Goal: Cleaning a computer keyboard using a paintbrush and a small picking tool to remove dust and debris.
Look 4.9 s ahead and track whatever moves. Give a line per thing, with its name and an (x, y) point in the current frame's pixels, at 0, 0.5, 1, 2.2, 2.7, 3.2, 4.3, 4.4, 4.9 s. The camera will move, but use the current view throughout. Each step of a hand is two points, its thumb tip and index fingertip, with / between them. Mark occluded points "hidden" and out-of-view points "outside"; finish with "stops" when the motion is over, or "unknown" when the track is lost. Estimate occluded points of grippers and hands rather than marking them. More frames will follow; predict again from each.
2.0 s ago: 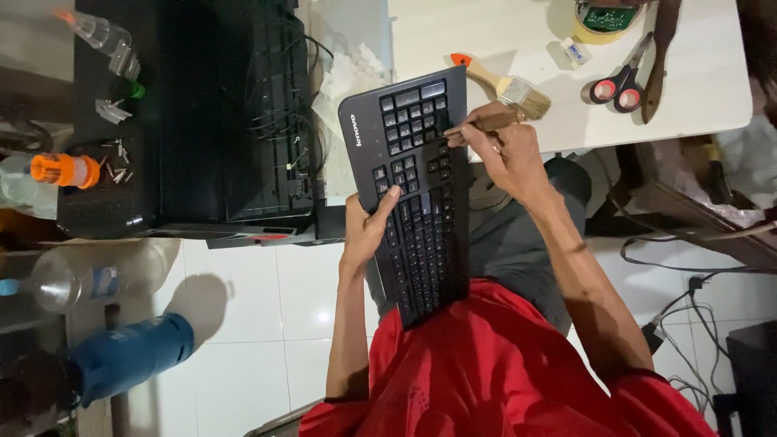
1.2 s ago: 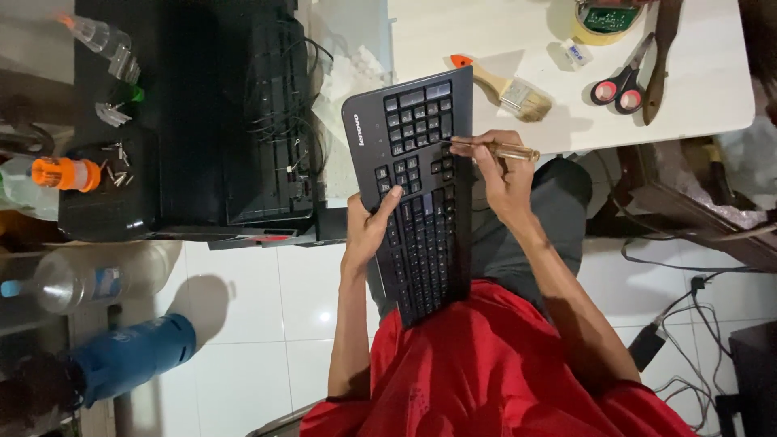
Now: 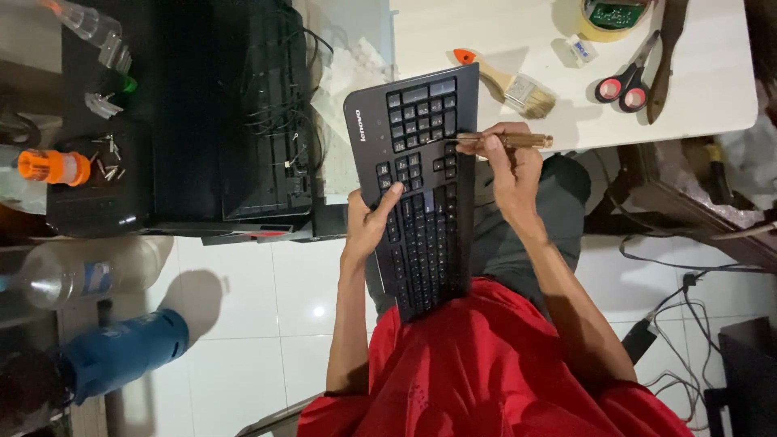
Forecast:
paintbrush with orange-tipped handle: (509, 84) (509, 84) (509, 84) (509, 84) (509, 84) (501, 78) (501, 142) (500, 146) (507, 156)
small tool with amber-brown handle: (512, 141) (505, 139) (500, 137) (494, 157) (526, 103) (505, 81) (533, 159) (531, 162) (541, 166)
left hand: (398, 179)/(385, 215) (401, 180)/(386, 216) (404, 177)/(394, 211) (400, 179)/(385, 217) (399, 175)/(384, 215) (398, 186)/(395, 197) (398, 180)/(392, 217) stops
right hand: (494, 135)/(486, 136) (482, 135)/(475, 134) (474, 133)/(466, 134) (468, 149)/(465, 147) (520, 118)/(503, 105) (494, 89)/(509, 61) (508, 133)/(502, 141) (503, 134)/(498, 147) (523, 143)/(517, 148)

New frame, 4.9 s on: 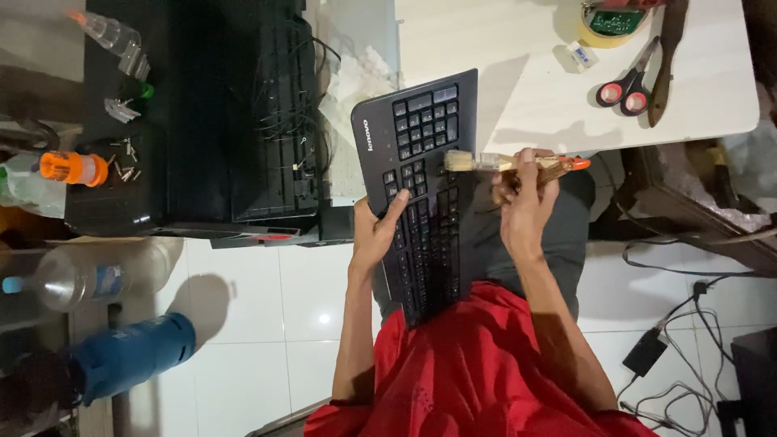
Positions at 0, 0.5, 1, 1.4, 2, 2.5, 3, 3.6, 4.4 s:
paintbrush with orange-tipped handle: (512, 161) (526, 129) (524, 86) stops
small tool with amber-brown handle: (546, 172) (560, 128) (539, 135) (524, 140) (505, 148) (502, 152) (500, 144) (484, 167) (460, 139)
left hand: (404, 186)/(397, 222) (407, 183)/(396, 216) (400, 192)/(405, 187) (400, 185)/(406, 197) (380, 190)/(377, 181) (386, 206)/(389, 168) (393, 180)/(384, 160) (395, 177)/(389, 170) (398, 177)/(394, 168)
right hand: (529, 150)/(523, 154) (541, 107)/(532, 125) (530, 55)/(541, 62) (520, 125)/(492, 135) (476, 137)/(471, 140) (471, 141)/(472, 155) (483, 140)/(468, 142) (452, 158)/(449, 149) (434, 154)/(439, 150)

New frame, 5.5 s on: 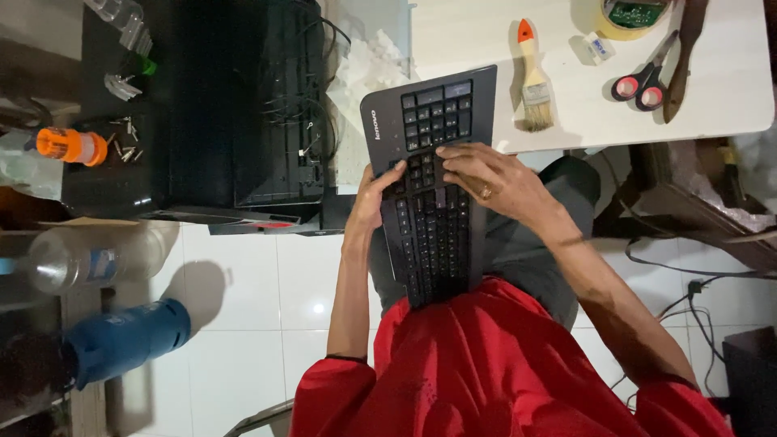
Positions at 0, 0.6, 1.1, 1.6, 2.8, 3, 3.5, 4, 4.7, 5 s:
black Lenovo keyboard: (433, 186) (438, 186) (438, 186) (441, 186) (436, 186) (437, 186) (439, 175) (438, 167) (449, 173) (445, 172)
small tool with amber-brown handle: (471, 181) (448, 87) (456, 88) (505, 126) (521, 211) (528, 181) (560, 47) (524, 77) stops
thin metal pick: hidden hidden hidden hidden hidden hidden hidden (561, 54) (492, 112) (478, 120)
left hand: (407, 160)/(398, 153) (404, 167)/(401, 163) (405, 167)/(407, 162) (406, 170)/(408, 158) (407, 159)/(400, 157) (412, 160)/(405, 155) (418, 145)/(412, 142) (407, 141)/(418, 133) (418, 144)/(423, 133) (418, 144)/(427, 131)
right hand: (449, 164)/(440, 158) (434, 110)/(439, 115) (443, 110)/(448, 116) (481, 125)/(485, 142) (510, 226)/(519, 220) (543, 206)/(556, 187) (569, 56)/(587, 47) (585, 51)/outside (467, 117)/(464, 108) (456, 124)/(453, 117)

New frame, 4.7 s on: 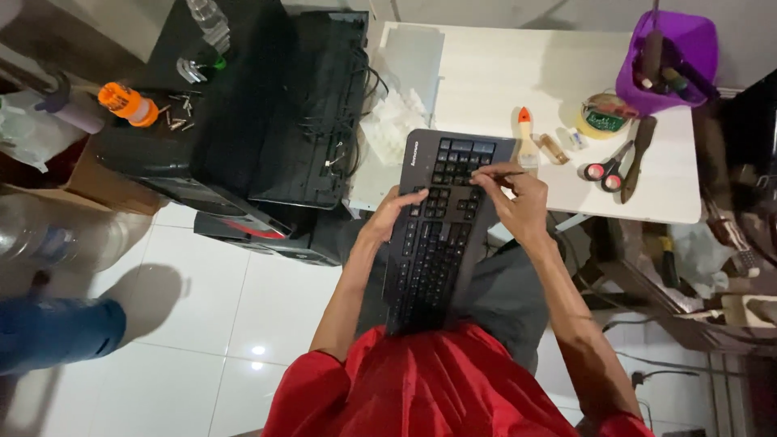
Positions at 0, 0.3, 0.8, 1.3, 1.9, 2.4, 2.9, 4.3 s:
thin metal pick: (500, 175) (490, 178) (472, 167) (467, 145) (472, 182) (472, 157) (462, 155) (471, 171)
right hand: (480, 174)/(478, 168) (471, 178)/(470, 171) (462, 173)/(466, 168) (453, 164)/(458, 161) (457, 183)/(457, 176) (457, 170)/(465, 167) (447, 169)/(455, 166) (458, 179)/(464, 177)

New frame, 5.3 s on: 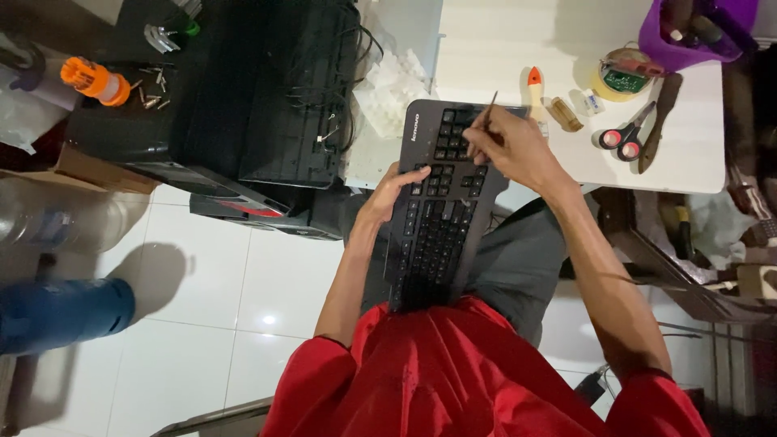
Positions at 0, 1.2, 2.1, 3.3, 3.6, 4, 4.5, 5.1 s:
thin metal pick: (486, 118) (546, 145) (511, 172) (532, 158) (525, 169) (506, 183) (526, 167) (502, 182)
left hand: (428, 173)/(432, 156) (411, 176)/(405, 170) (409, 179)/(401, 173) (413, 181)/(407, 175) stops
right hand: (467, 131)/(473, 136) (531, 143)/(537, 141) (494, 165)/(491, 163) (519, 157)/(518, 154) (513, 165)/(510, 160) (493, 181)/(493, 171) (519, 165)/(517, 161) (488, 170)/(490, 169)

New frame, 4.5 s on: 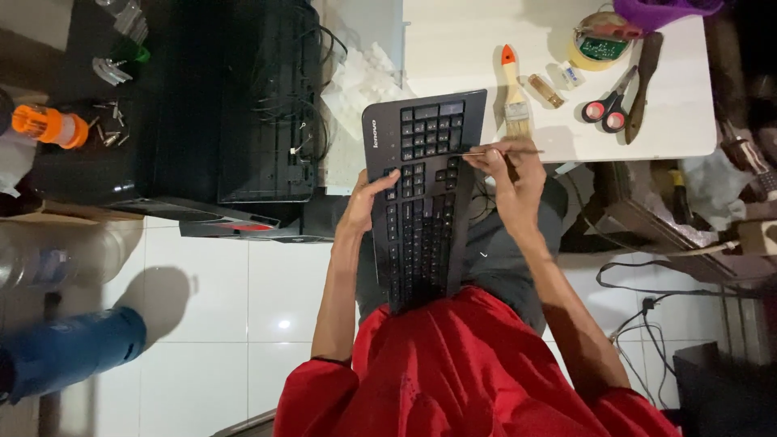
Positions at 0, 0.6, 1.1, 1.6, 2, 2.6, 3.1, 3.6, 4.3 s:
thin metal pick: (501, 152) (476, 172) (490, 161) (481, 167) (482, 156) (501, 162) (498, 163) (495, 166) (484, 165)
right hand: (493, 151)/(491, 146) (460, 161)/(462, 159) (472, 157)/(472, 154) (466, 161)/(465, 159) (478, 151)/(476, 150) (485, 160)/(485, 157) (474, 152)/(476, 153) (482, 156)/(473, 157) (469, 155)/(466, 161)

